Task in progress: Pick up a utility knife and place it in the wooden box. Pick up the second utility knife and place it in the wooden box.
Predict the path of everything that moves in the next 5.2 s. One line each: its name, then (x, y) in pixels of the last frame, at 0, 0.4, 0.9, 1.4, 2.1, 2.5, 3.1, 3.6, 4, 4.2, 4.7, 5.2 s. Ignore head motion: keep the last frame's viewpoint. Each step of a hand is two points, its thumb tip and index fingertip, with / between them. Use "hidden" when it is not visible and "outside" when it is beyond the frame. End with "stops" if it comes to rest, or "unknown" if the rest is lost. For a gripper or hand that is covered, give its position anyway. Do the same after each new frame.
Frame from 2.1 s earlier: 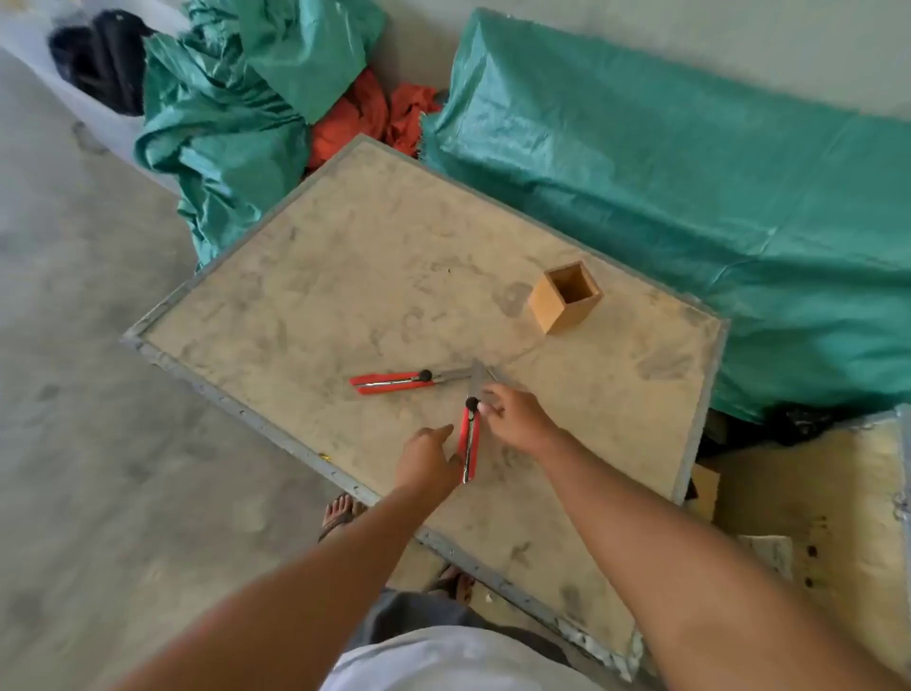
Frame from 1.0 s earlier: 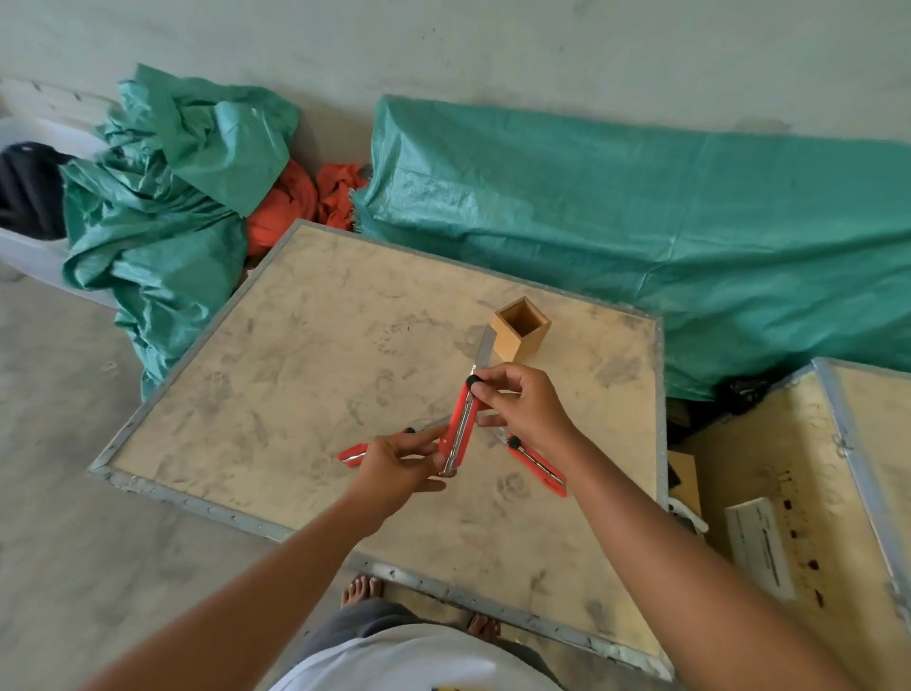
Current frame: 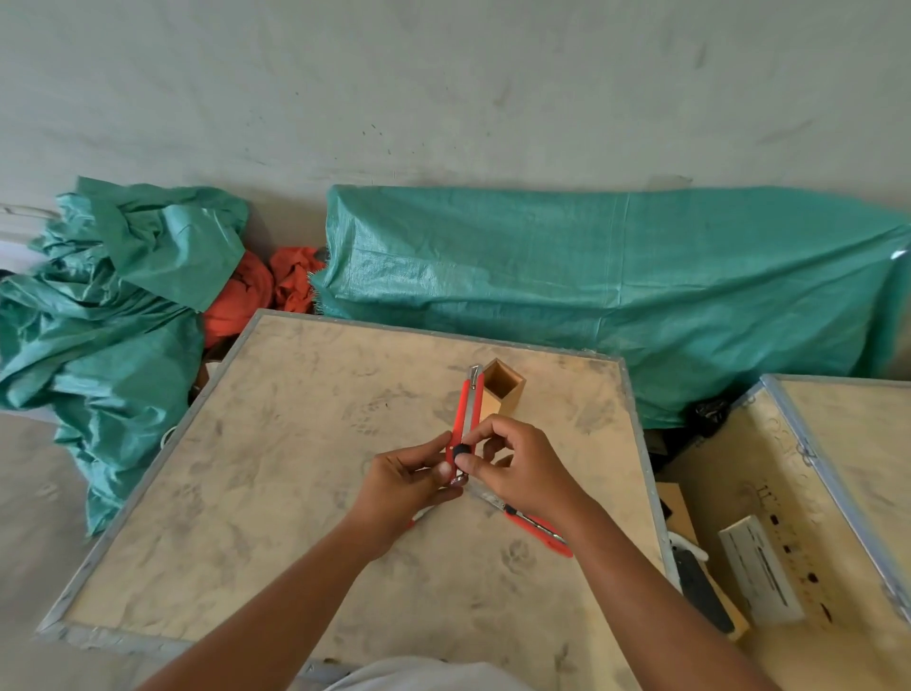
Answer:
red utility knife: (465, 420) (488, 403) (521, 348) (512, 365) (504, 371) stops
red utility knife: (375, 537) (375, 537) (375, 537) (375, 537) (375, 537) (382, 539) (378, 518) (459, 464) (510, 430) (530, 430) (532, 423) (520, 407)
left hand: (451, 472)/(453, 437) (471, 451)/(472, 423) (488, 377)/(477, 357) (500, 393)/(476, 371) (413, 472)/(400, 453) (362, 563)/(366, 537) (356, 548)/(358, 520) (434, 517)/(437, 476) (498, 487)/(495, 453) (522, 484)/(517, 451) (534, 485)/(522, 446) (515, 465)/(512, 429)
right hand: (460, 458)/(463, 446) (480, 435)/(489, 429) (526, 356)/(522, 341) (517, 373)/(512, 362) (462, 454)/(458, 444) (394, 536)/(404, 513) (399, 492)/(397, 481) (474, 430)/(471, 420) (511, 447)/(504, 435) (531, 457)/(522, 440) (532, 453)/(527, 440) (510, 434)/(521, 428)

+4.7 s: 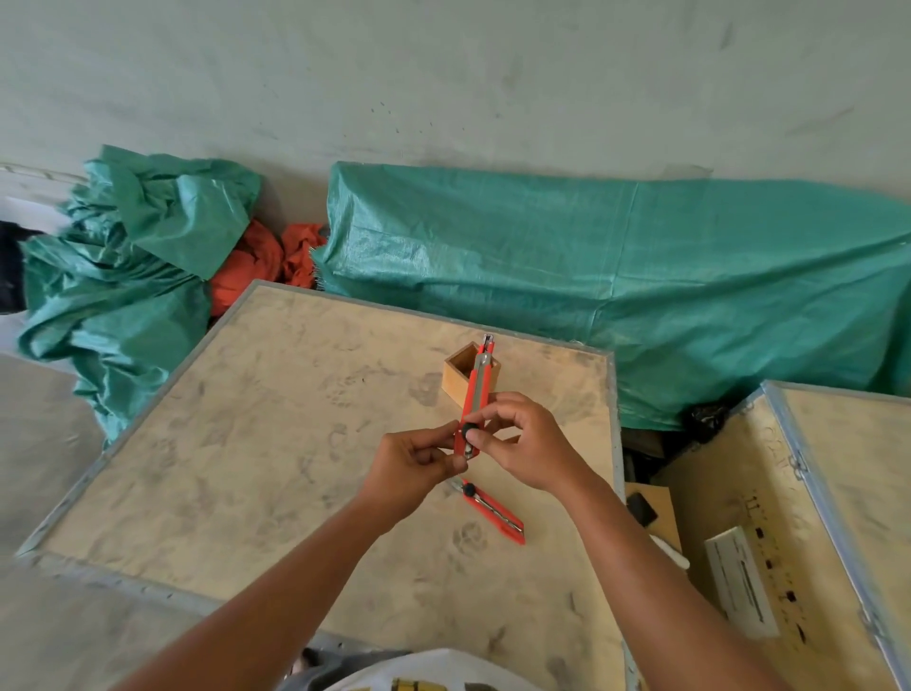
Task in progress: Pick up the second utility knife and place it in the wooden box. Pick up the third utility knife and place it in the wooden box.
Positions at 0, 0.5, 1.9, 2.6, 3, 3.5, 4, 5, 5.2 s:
red utility knife: (475, 403) (471, 393) (486, 366) (486, 357) stops
red utility knife: (494, 511) (494, 511) (494, 511) (494, 511) (484, 528) (463, 498) (433, 430) (429, 386) (438, 383)
left hand: (465, 463)/(461, 425) (453, 443)/(456, 407) (474, 379)/(457, 357) (443, 473)/(442, 456) (448, 477)/(449, 469) (436, 453)/(436, 434) (424, 491)/(422, 441) (424, 448)/(421, 400) (430, 447)/(429, 399)
right hand: (469, 433)/(466, 419) (453, 413)/(466, 408) (487, 364)/(478, 348) (470, 483)/(466, 471) (472, 513)/(463, 498) (456, 474)/(455, 455) (439, 404)/(441, 386) (424, 415)/(426, 395) (428, 412)/(440, 402)

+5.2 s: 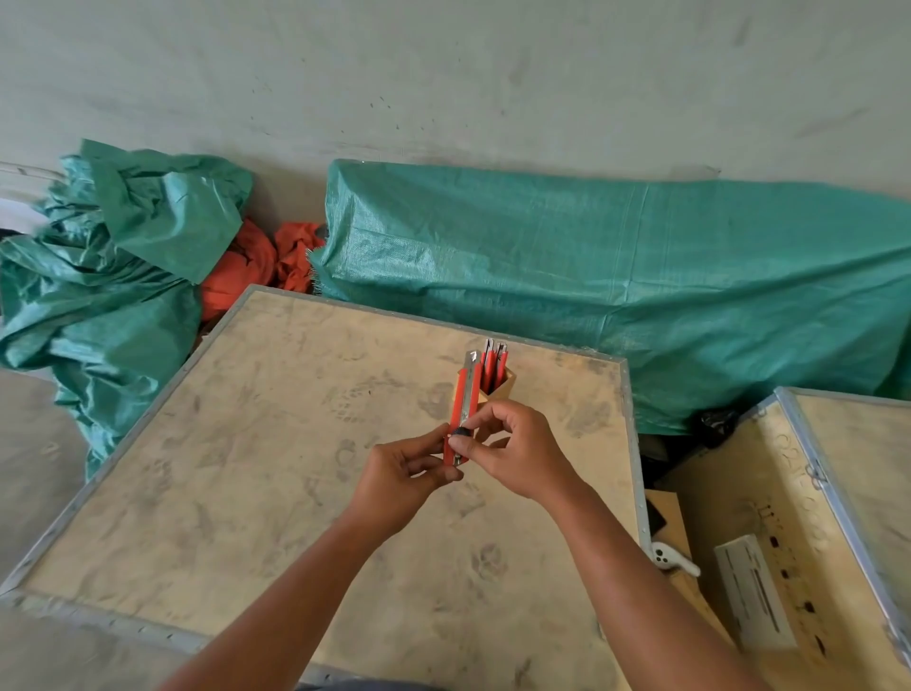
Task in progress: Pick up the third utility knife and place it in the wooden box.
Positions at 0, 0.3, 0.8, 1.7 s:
red utility knife: (464, 406) (476, 395) (502, 361) (497, 363)
left hand: (457, 477)/(455, 424) (468, 462)/(466, 416) (482, 411)/(484, 375) (488, 396)/(461, 364)
right hand: (454, 438)/(466, 426) (465, 426)/(475, 416) (505, 370)/(503, 356) (503, 379)/(496, 364)

